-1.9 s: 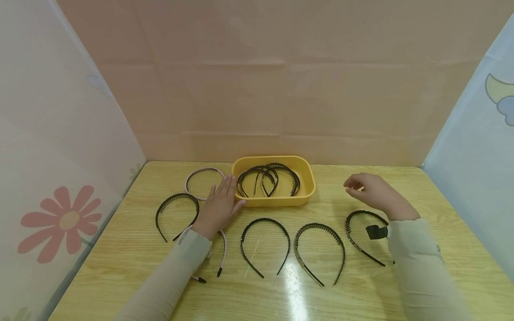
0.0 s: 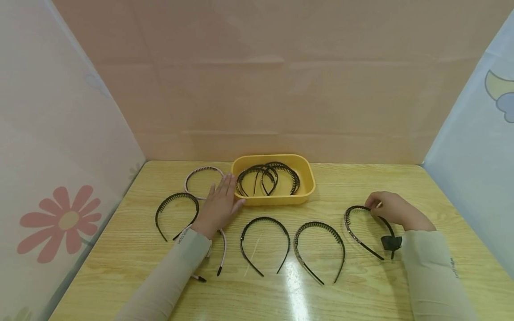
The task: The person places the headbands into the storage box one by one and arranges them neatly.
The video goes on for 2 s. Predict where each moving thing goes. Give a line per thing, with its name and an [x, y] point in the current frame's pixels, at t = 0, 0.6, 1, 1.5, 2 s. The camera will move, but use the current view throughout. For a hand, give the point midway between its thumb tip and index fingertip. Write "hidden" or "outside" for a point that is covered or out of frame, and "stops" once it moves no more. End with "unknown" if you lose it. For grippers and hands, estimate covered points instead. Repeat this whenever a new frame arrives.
black toothed headband: [369, 231] [355, 218] [343, 208] [329, 192] [314, 176]
right hand: [376, 212] [370, 202] [362, 194] [353, 183] [342, 171]

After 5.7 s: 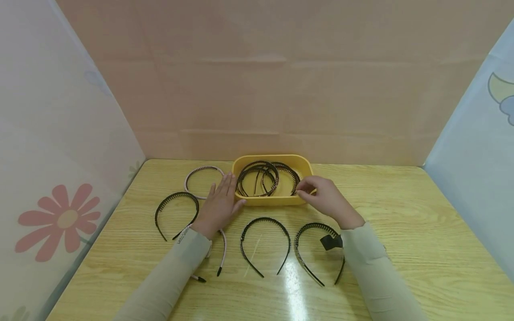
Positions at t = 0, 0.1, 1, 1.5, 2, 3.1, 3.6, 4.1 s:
black comb-tooth headband: [320, 251] [320, 251] [320, 251] [320, 250] [320, 247] [311, 219] [303, 193] [296, 176]
right hand: [302, 193] [306, 198] [327, 225] [328, 229] [329, 224] [329, 198] [327, 180] [322, 169]

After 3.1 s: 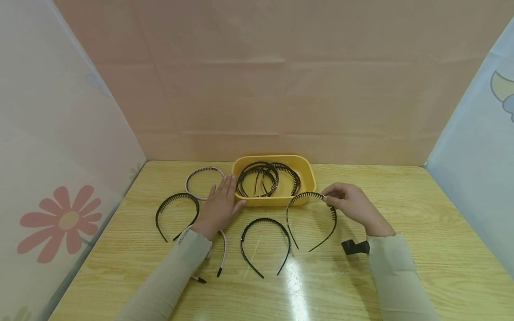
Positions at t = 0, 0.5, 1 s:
black comb-tooth headband: [311, 219] [303, 194] [295, 177]
right hand: [329, 199] [326, 180] [322, 170]

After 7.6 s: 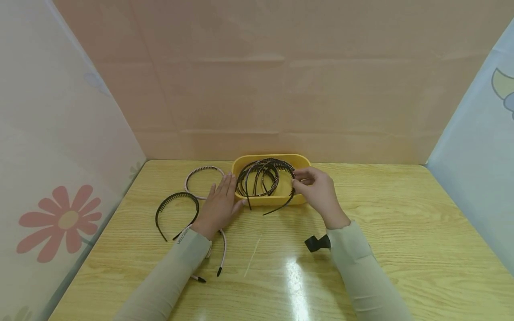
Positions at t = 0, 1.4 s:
black toothed headband: [270, 185] [262, 172]
right hand: [297, 178] [285, 169]

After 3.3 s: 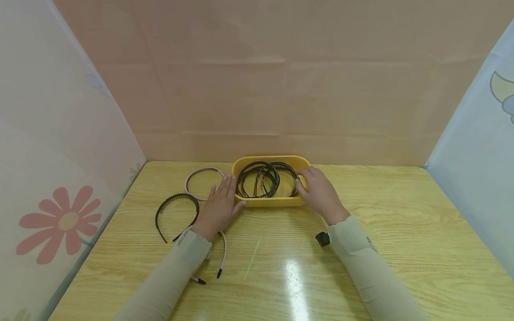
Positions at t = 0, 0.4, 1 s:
right hand: [301, 178] [312, 176] unknown

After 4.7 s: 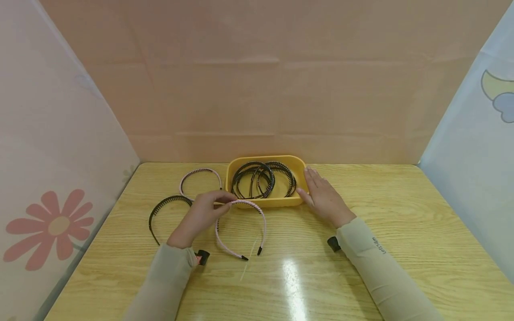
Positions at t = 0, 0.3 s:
pink headband with black tips: [240, 229] [245, 214]
left hand: [238, 205] [242, 189]

